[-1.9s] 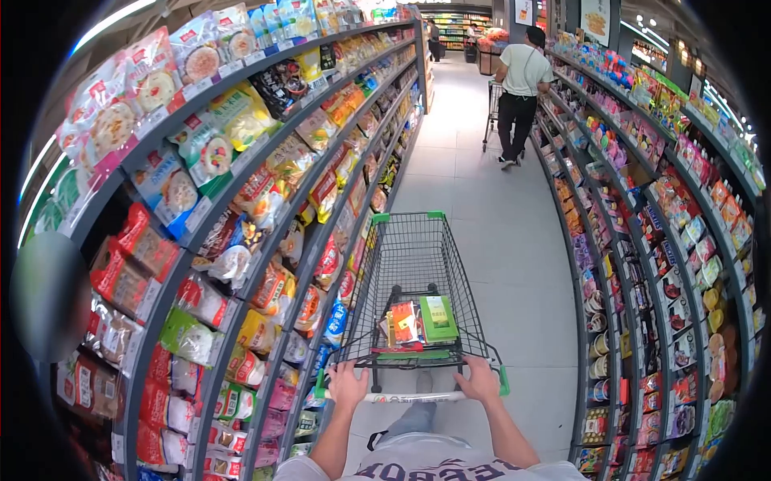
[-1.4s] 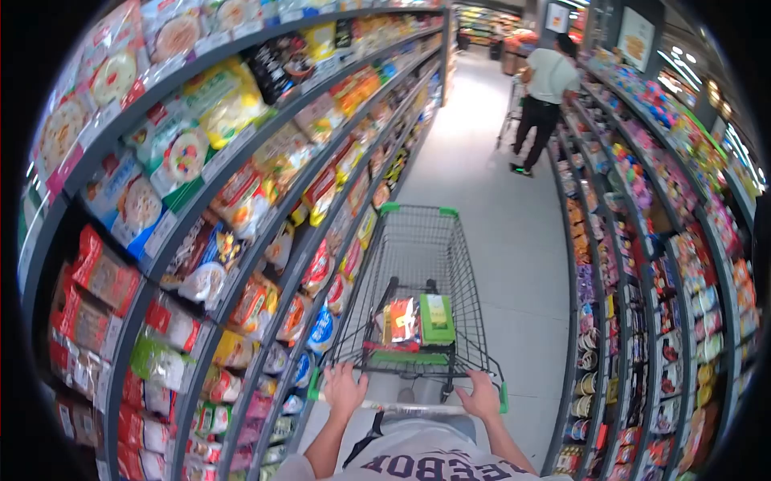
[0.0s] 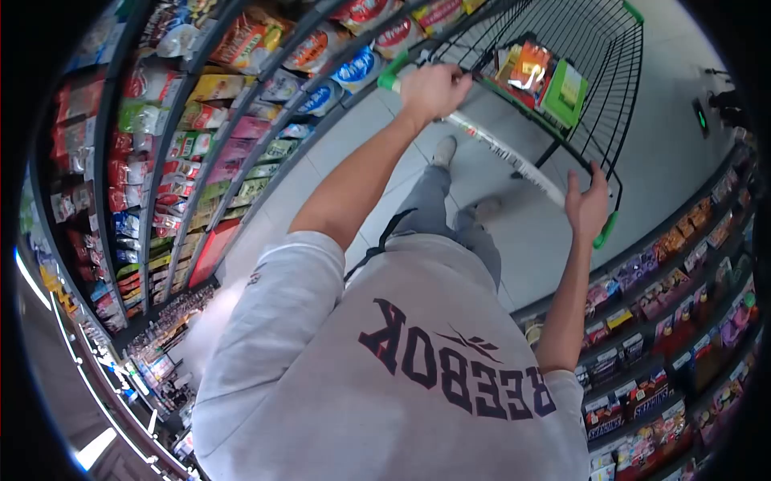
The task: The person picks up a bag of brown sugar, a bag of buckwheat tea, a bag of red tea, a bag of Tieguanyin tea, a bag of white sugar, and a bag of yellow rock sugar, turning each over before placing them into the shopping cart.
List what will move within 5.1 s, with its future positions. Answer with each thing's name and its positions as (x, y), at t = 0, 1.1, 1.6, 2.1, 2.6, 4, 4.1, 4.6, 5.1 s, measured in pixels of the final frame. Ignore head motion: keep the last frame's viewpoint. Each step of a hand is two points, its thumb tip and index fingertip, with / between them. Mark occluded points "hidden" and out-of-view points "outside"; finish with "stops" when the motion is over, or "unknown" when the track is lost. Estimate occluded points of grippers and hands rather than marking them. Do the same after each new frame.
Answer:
shopping cart with green trim: (542, 90) (534, 19) (541, 34) (548, 51) (555, 71) (504, 88) (502, 87) (502, 88) (503, 95)
left hand: (468, 80)/(460, 82) (462, 42)/(456, 50) unknown
right hand: (575, 172)/(595, 164) (568, 150)/(593, 146) unknown

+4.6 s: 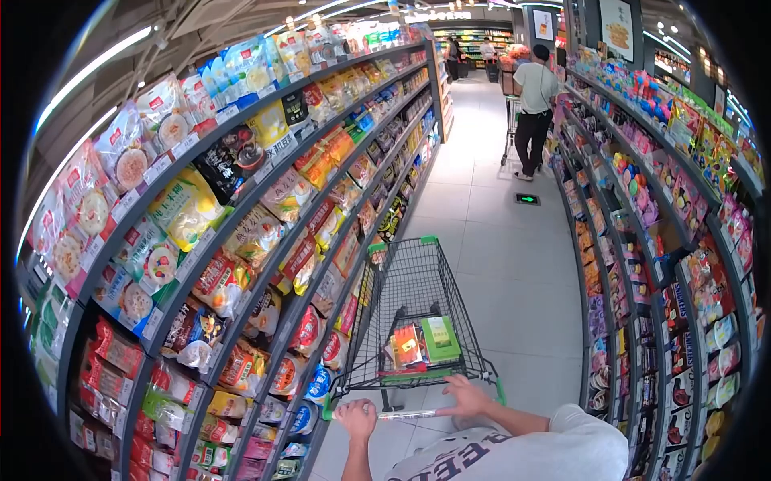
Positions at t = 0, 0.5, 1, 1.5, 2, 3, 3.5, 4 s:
shopping cart with green trim: (413, 325) (416, 327) (416, 327) (403, 339) (393, 350) (395, 345) (405, 333) (408, 331)
right hand: (439, 414)/(447, 394) (441, 415)/(447, 394) (441, 415)/(448, 395) (442, 416)/(446, 396) (441, 412)/(441, 390) (416, 418)/(419, 406) stops

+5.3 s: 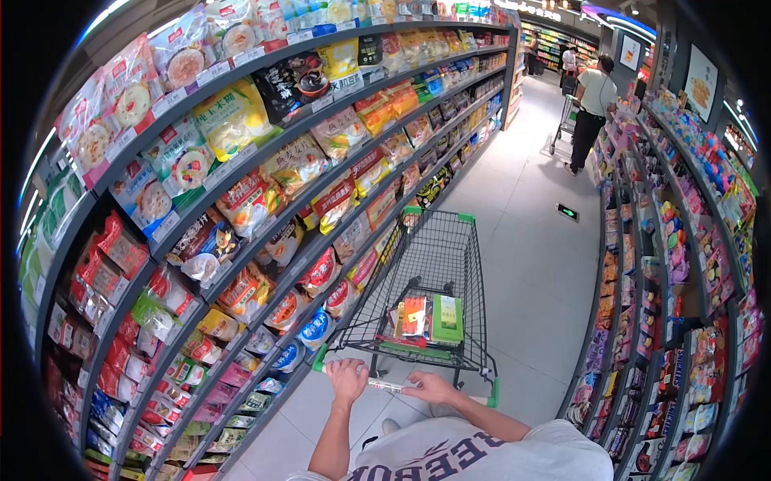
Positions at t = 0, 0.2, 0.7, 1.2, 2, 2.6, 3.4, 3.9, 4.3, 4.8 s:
shopping cart with green trim: (424, 301) (424, 301) (424, 301) (425, 301) (424, 300) (424, 301) (427, 302) (412, 304) (400, 303) (387, 295)
left hand: (365, 368)/(363, 365) (365, 367)/(362, 365) (365, 367)/(363, 365) (365, 367)/(362, 365) (365, 367)/(361, 364) (365, 367)/(362, 364) (363, 378)/(358, 374) (350, 407)/(339, 385) (346, 421)/(338, 396) (345, 414)/(335, 389)
right hand: (403, 393)/(410, 380) (403, 393)/(410, 380) (403, 393)/(410, 380) (403, 393)/(410, 380) (403, 392)/(410, 379) (403, 392)/(410, 379) (406, 390)/(411, 384) (373, 407)/(381, 392) (346, 409)/(347, 385) (338, 399)/(335, 385)

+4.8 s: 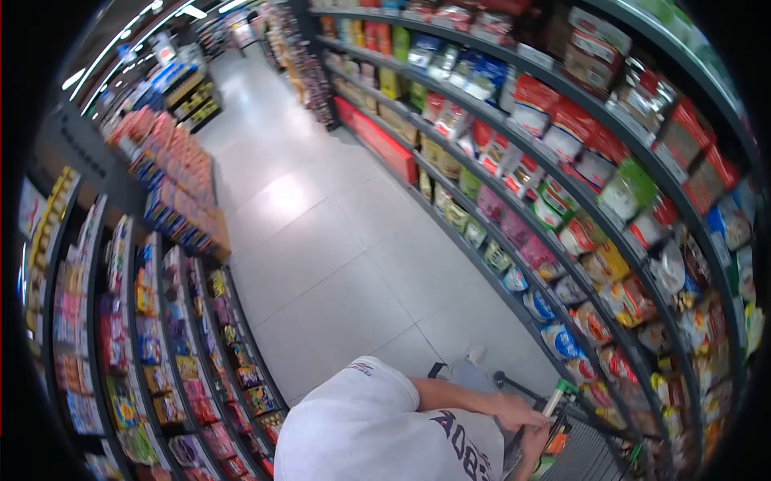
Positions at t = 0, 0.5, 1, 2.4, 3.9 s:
shopping cart with green trim: (584, 447) (565, 462) (572, 455) (567, 470) (567, 470)
clear and red bag of white sugar: (652, 224) (652, 224) (652, 224) (562, 332) outside
left hand: (513, 429)/(542, 425) (540, 409)/(555, 406) (614, 264)/(617, 248) (587, 315)/(590, 318) outside
right hand: (528, 420)/(540, 415) (541, 412)/(543, 419) (556, 393)/(561, 399) (543, 326)/(547, 335) outside

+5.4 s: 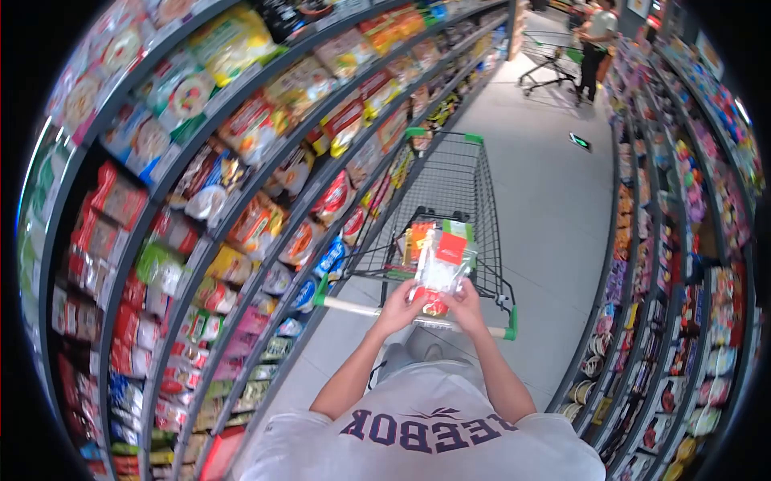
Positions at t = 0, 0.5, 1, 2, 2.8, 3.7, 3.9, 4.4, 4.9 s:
shopping cart with green trim: (436, 216) (428, 234) (424, 233) stops
clear and red bag of white sugar: (441, 267) (464, 275) (469, 272) (477, 266) (461, 252) stops
left hand: (426, 299)/(420, 282) (390, 289)/(388, 284) (389, 292)/(387, 289) (390, 291)/(388, 287) (390, 290)/(389, 286) (293, 302)/(289, 293) (258, 289)/(249, 279) (235, 272)/(230, 267) (222, 272)/(216, 262)
right hand: (440, 295)/(449, 277) (448, 287)/(454, 280) (450, 284)/(453, 283) (456, 285)/(469, 273) (455, 275)/(462, 271) (436, 306)/(443, 292) stops

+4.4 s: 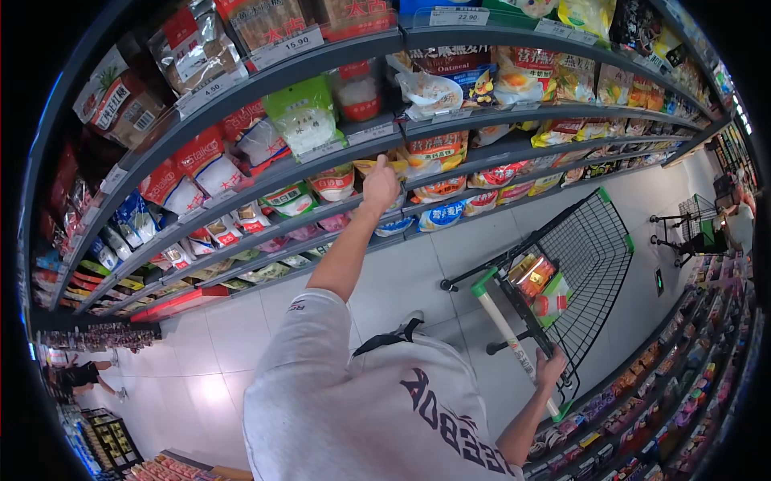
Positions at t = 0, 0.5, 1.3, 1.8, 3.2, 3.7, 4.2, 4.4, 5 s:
shopping cart with green trim: (560, 277) (559, 281) (584, 287) stops
yellow bag of rock sugar: (376, 167) (386, 168) (548, 325) (559, 347) (599, 361) (597, 364) (598, 374) (586, 369) (592, 373)
left hand: (394, 183)/(390, 172) (405, 187)/(404, 169) (555, 359)/(572, 341) (542, 351)/(567, 317) (556, 432)/(574, 426) (558, 429)/(576, 425) (564, 418)/(577, 417) (567, 417)/(580, 417) (564, 412)/(575, 412)
right hand: (539, 351)/(552, 345) (537, 351)/(550, 346) (521, 348)/(550, 329) (538, 366)/(548, 359) (599, 385)/(597, 358) (591, 384)/(591, 358) (597, 394)/(597, 370) (590, 392)/(592, 369) (597, 395)/(600, 372)

